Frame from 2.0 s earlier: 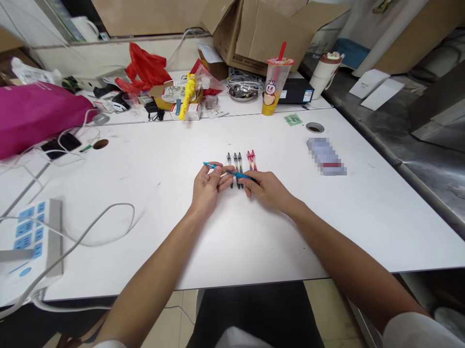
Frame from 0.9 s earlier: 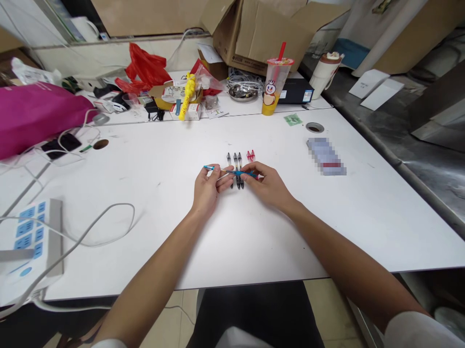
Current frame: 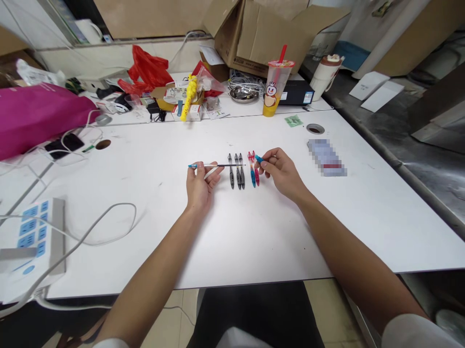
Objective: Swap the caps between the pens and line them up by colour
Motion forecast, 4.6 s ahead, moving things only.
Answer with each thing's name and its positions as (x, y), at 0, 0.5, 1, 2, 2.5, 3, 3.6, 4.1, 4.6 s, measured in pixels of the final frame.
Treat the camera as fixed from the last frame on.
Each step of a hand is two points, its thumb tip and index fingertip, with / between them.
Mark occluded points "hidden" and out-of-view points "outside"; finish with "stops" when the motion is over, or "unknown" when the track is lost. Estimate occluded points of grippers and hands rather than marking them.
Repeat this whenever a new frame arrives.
blue pen: (215, 166) (223, 167) (213, 164) (224, 168) (231, 172) (231, 172) (230, 172) (227, 172) (220, 176)
left hand: (203, 160)/(204, 166) (208, 159)/(209, 165) (201, 159)/(203, 163) (211, 160)/(210, 164) (222, 163)/(218, 167) (223, 165)/(217, 166) (222, 162)/(218, 167) (222, 164)/(218, 166) (216, 161)/(207, 154)
right hand: (259, 163)/(262, 161) (250, 168)/(251, 173) (254, 164)/(253, 174) (250, 169)/(246, 171) (246, 178)/(239, 170) (244, 177)/(244, 173) (244, 175)/(246, 180) (242, 178)/(246, 187) (247, 174)/(247, 181)

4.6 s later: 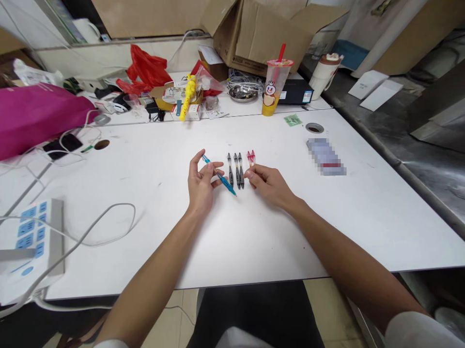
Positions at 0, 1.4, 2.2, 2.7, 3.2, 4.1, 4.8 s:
blue pen: (219, 176) (246, 167) stops
black pen: (241, 171) (241, 171) (237, 158) (221, 170) (228, 174) (232, 174) (231, 171)
left hand: (215, 161)/(206, 153) (217, 166)/(220, 168) (217, 164)/(220, 164) (220, 161)/(216, 166) (228, 168)/(223, 171) (224, 164)/(222, 170) (213, 162)/(218, 170)
right hand: (246, 174)/(246, 181) (243, 190)/(235, 177) (250, 173)/(243, 167) (238, 175)/(241, 192) (242, 185)/(254, 198) (245, 179)/(245, 168) (247, 175)/(246, 170)

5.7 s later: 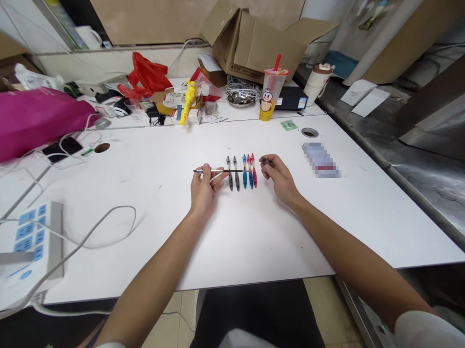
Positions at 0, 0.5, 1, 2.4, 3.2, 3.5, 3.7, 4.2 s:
black pen: (217, 171) (226, 172) (214, 169) (232, 177) (231, 176) stops
left hand: (208, 162)/(210, 169) (215, 163)/(214, 170) (202, 160)/(205, 168) (223, 167)/(222, 172) (221, 166)/(221, 172) (224, 167)/(223, 172) stops
right hand: (263, 165)/(260, 162) (250, 175)/(249, 175) (256, 169)/(254, 170) (247, 183)/(240, 175) (244, 180)/(246, 183) (244, 181)/(245, 187) (243, 181)/(244, 189) (243, 180)/(242, 196)

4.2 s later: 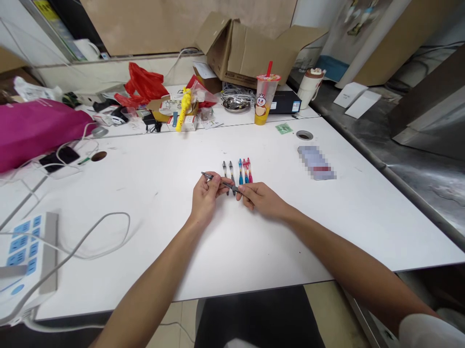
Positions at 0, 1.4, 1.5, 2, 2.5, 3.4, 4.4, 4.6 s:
black pen: (224, 184) (237, 174) (236, 173) (237, 174) (236, 178) stops
left hand: (221, 175)/(220, 179) (232, 196)/(239, 181) (232, 200)/(239, 180) (234, 197)/(238, 184) (233, 197)/(235, 178) (227, 197)/(231, 170) (226, 191)/(231, 173) (225, 189)/(231, 176)
right hand: (238, 185)/(238, 202) (236, 193)/(233, 187) (236, 194)/(233, 189) (240, 195)/(234, 190) (241, 196)/(234, 186) (233, 194)/(228, 184) (243, 179)/(240, 181) (252, 171)/(248, 173)

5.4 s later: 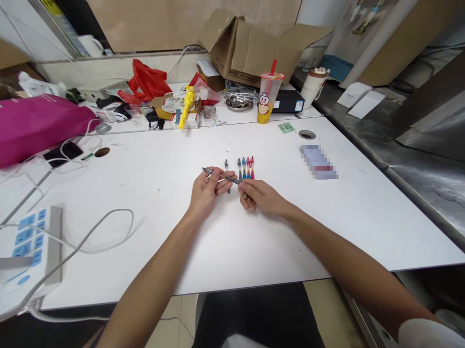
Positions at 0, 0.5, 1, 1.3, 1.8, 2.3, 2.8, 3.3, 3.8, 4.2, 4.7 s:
black pen: (226, 178) (230, 178) (230, 178) (230, 177) (220, 172) (223, 174) (210, 171) (212, 171) (229, 176) stops
left hand: (221, 169)/(221, 174) (219, 168)/(221, 173) (220, 169)/(221, 174) (217, 168)/(221, 175) (202, 167)/(207, 173) (209, 165)/(211, 172) (197, 164)/(202, 168) (199, 165)/(203, 168) (215, 167)/(217, 173) (208, 166)/(211, 171) (211, 166)/(213, 171)
right hand: (240, 182)/(241, 199) (242, 181)/(242, 175) (240, 183)/(241, 170) (244, 181)/(241, 179) (254, 168)/(254, 168) (248, 175)/(247, 178) (250, 174)/(249, 174) (252, 175)/(250, 173) (245, 179)/(244, 178) (250, 177)/(247, 175) (248, 181)/(243, 178)

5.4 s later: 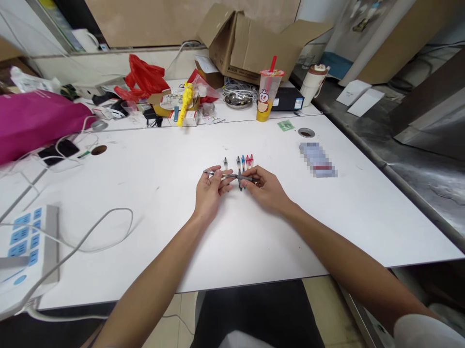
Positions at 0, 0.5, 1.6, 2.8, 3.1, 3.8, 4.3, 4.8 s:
left hand: (223, 168)/(221, 170) (223, 169)/(219, 172) (222, 169)/(218, 171) (221, 168)/(209, 155) (229, 181)/(232, 176) (225, 172)/(223, 171) (223, 166)/(220, 171) (220, 165)/(218, 170)
right hand: (242, 181)/(242, 179) (242, 182)/(242, 181) (239, 184)/(242, 188) (234, 209)/(223, 199) (237, 190)/(229, 183) (232, 192)/(233, 185) (237, 183)/(245, 198) (242, 177)/(241, 178)

